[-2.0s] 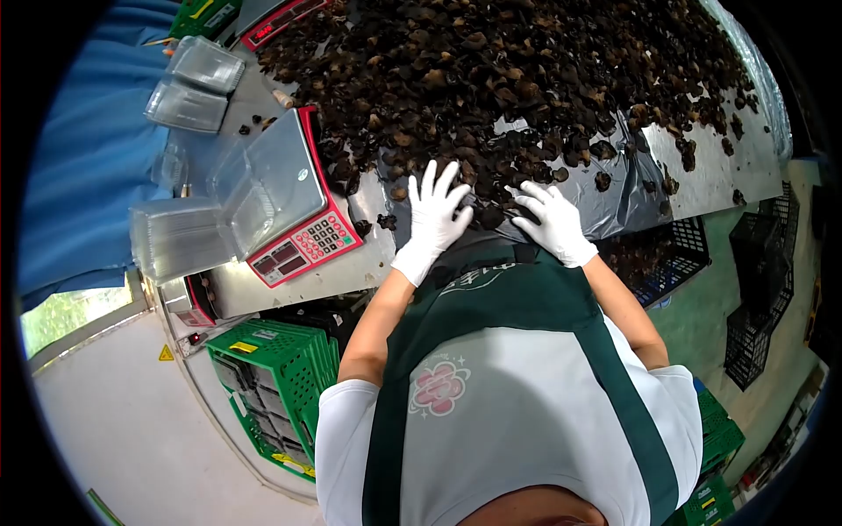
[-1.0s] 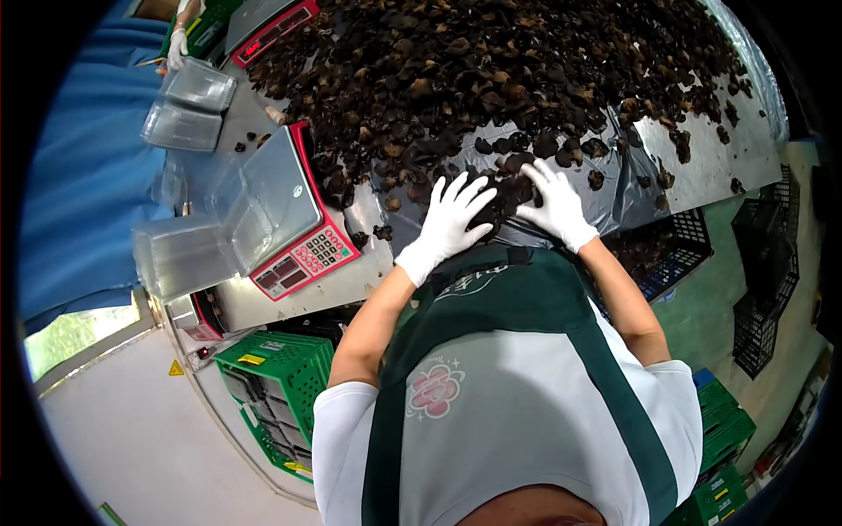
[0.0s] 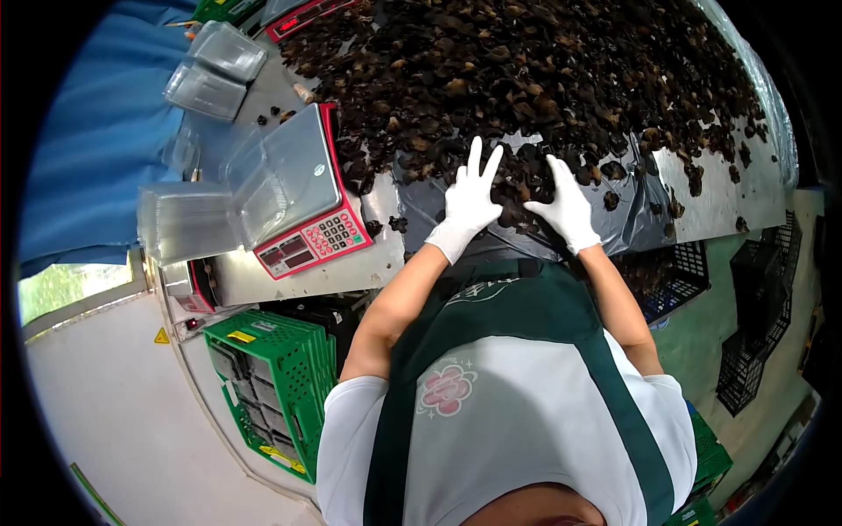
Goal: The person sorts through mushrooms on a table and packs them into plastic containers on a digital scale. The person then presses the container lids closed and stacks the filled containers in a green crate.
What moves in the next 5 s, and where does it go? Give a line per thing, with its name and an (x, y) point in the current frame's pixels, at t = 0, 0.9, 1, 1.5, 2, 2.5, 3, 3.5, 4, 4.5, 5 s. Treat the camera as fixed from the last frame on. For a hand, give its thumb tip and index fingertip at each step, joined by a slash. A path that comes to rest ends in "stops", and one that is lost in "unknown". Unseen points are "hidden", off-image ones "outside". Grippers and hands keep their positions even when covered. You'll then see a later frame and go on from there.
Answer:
handful of dark mushrooms: (520, 197) (391, 174) (327, 184) (253, 201) (263, 192) (263, 192) (263, 192) (263, 192) (263, 192) (263, 192) hidden
handful of dark mushrooms: hidden hidden hidden hidden hidden (479, 170) (485, 186) (493, 213) (493, 187) (326, 169) (242, 195)
left hand: (505, 208)/(500, 149) (394, 200)/(381, 157) (335, 207)/(320, 169) (262, 218)/(252, 183) (254, 196)/(231, 169) (456, 209)/(439, 144) (470, 194)/(475, 184) (485, 244)/(471, 178) (486, 202)/(493, 175) (335, 172)/(326, 151) (252, 202)/(230, 184)
right hand: (530, 205)/(551, 154) (399, 182)/(383, 143) (331, 192)/(318, 158) (252, 203)/(244, 185) (438, 174)/(441, 145) (516, 176)/(543, 138) (498, 206)/(497, 184) (511, 245)/(517, 186) (490, 195)/(495, 170) (332, 173)/(330, 147) (251, 186)/(248, 170)

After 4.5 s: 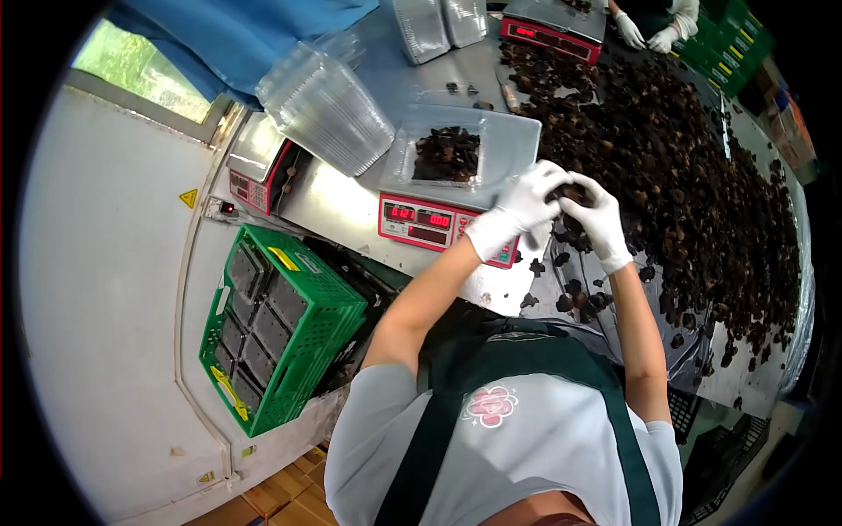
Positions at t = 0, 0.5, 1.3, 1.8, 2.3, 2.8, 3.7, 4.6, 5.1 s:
clear plastic clamshell container: (446, 155) (446, 155) (446, 155) (445, 159) (450, 161) (450, 162) (456, 175) (445, 214) (446, 219)
handful of dark mushrooms: (567, 196) (446, 142) hidden hidden hidden hidden hidden hidden hidden
left hand: (557, 200)/(568, 181) (443, 155)/(429, 121) (397, 141)/(396, 124) (406, 156)/(402, 131) (392, 99)/(401, 97) (402, 173)/(397, 160) (408, 205)/(405, 191) (392, 186)/(381, 179) (390, 195)/(374, 185)
right hand: (563, 201)/(567, 178) (463, 143)/(464, 127) (558, 165)/(568, 145) (458, 145)/(470, 116) (513, 136)/(514, 129) (489, 181)/(503, 168) (493, 194)/(497, 184) (496, 182)/(491, 179) (493, 186)/(486, 186)

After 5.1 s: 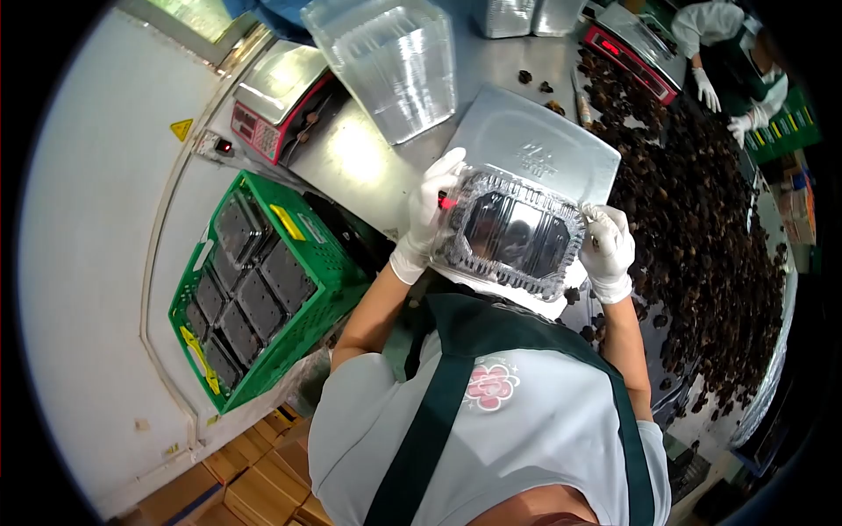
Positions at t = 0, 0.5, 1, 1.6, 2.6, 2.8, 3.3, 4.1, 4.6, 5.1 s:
clear plastic clamshell container: (516, 234) (413, 220) (209, 270) (288, 257) stops
clear plastic clamshell container: hidden hidden hidden hidden (509, 122) (520, 146) (510, 151) stops
left hand: (465, 192)/(452, 176) (368, 247)/(384, 225) (201, 271)/(192, 274) (271, 84)/(265, 68) (528, 160)/(525, 154) (538, 202)/(534, 194) (651, 271)/(658, 253) (608, 342)/(620, 326) (629, 337)/(647, 311) (586, 351)/(617, 308)
right hand: (589, 224)/(590, 227) (463, 301)/(462, 288) (473, 285)/(471, 279) (528, 271)/(530, 268) (565, 345)/(576, 325) (562, 326)/(561, 313) (694, 300)/(703, 295) (629, 361)/(633, 355) (635, 339)/(648, 325) (640, 376)/(671, 359)

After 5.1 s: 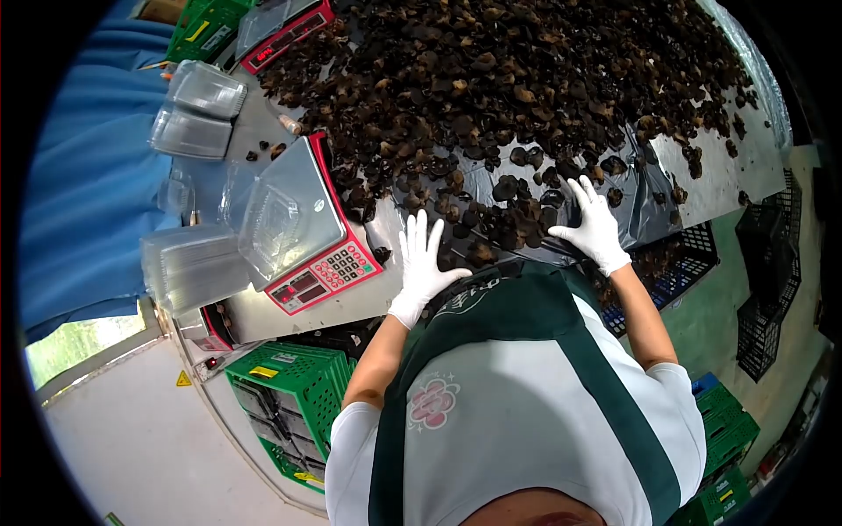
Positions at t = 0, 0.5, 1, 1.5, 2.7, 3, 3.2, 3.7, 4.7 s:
handful of dark mushrooms: (508, 224) (508, 222) (512, 216) (521, 226) (506, 217) (510, 207) (502, 203) (312, 199) (265, 230)
left hand: (466, 273)/(440, 219) (494, 249)/(477, 195) (464, 252)/(461, 235) (515, 246)/(523, 202) (496, 237)/(505, 189) (497, 221)/(509, 182) (496, 212)/(500, 186) (308, 208)/(291, 186) (482, 260)/(468, 214)
right hand: (555, 232)/(572, 179) (527, 235)/(541, 194) (553, 195)/(558, 183) (526, 239)/(523, 216) (499, 220)/(507, 171) (508, 201)/(511, 158) (502, 194)/(507, 153) (516, 199)/(516, 165) (500, 241)/(496, 214)

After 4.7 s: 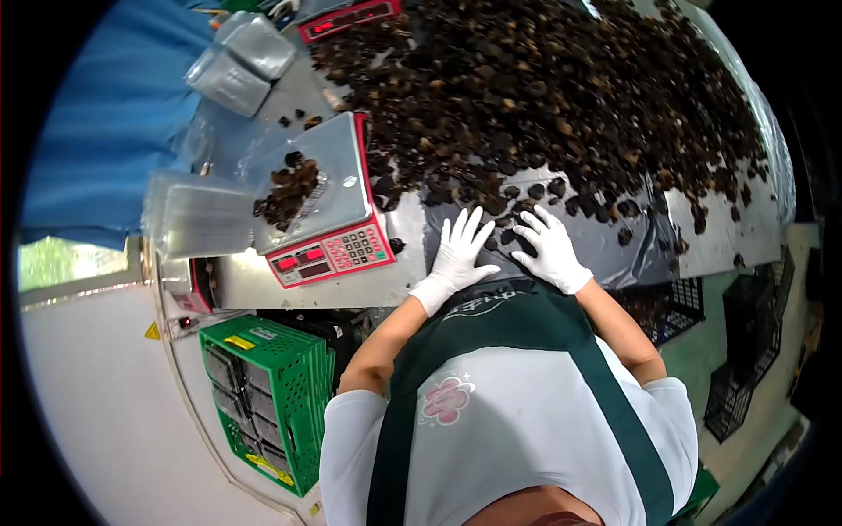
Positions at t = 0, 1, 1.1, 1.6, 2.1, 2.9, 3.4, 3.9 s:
handful of dark mushrooms: hidden (517, 228) (515, 228) (540, 229) (540, 231) (308, 198) (226, 222) (237, 211)
left hand: (494, 271)/(492, 224) (497, 279)/(503, 239) (490, 276)/(491, 230) (540, 265)/(552, 211) (542, 246)/(541, 232) (283, 180)/(297, 177) (203, 215)/(214, 208) (220, 196)/(225, 194)
right hand: (516, 255)/(518, 228) (530, 261)/(532, 225) (534, 255)/(541, 218) (544, 242)/(554, 207) (555, 239)/(565, 213) (540, 237)/(543, 219) (378, 222)/(375, 204) (275, 176)/(274, 171)

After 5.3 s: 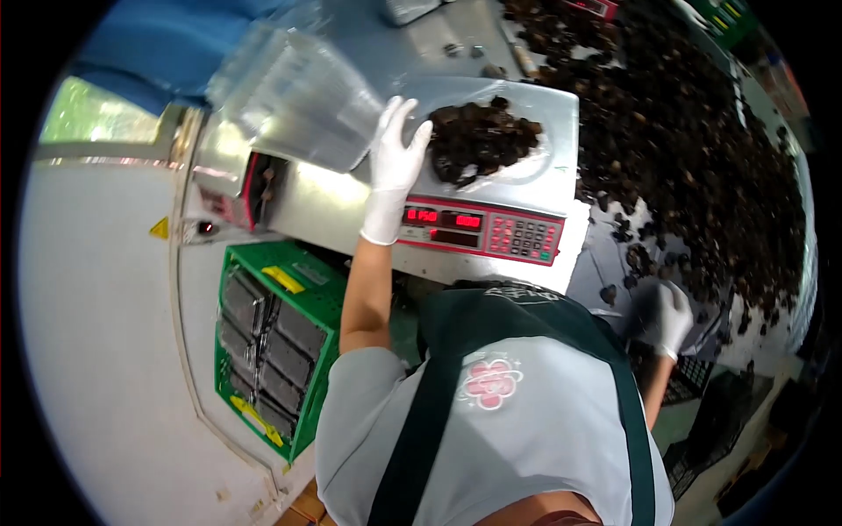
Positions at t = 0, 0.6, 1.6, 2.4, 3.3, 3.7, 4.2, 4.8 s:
clear plastic clamshell container: (483, 145) (483, 145) (483, 145) (483, 145) (483, 145) (483, 145) (483, 145) (501, 154)
few dark mushroom pieces: hidden (656, 251) (640, 211) (636, 190) hidden hidden hidden hidden
left hand: (428, 125)/(411, 104) (514, 182)/(519, 140) (443, 135)/(441, 116) (444, 137)/(444, 123) (456, 135)/(456, 115) (393, 124)/(387, 109) (414, 122)/(408, 106) (441, 75)/(432, 70)
right hand: (664, 289)/(669, 283) (654, 247)/(668, 240) (645, 199)/(644, 195) (628, 186)/(631, 186) (659, 156)/(670, 132) (673, 151)/(680, 141) (585, 142)/(592, 114) (547, 163)/(549, 143)

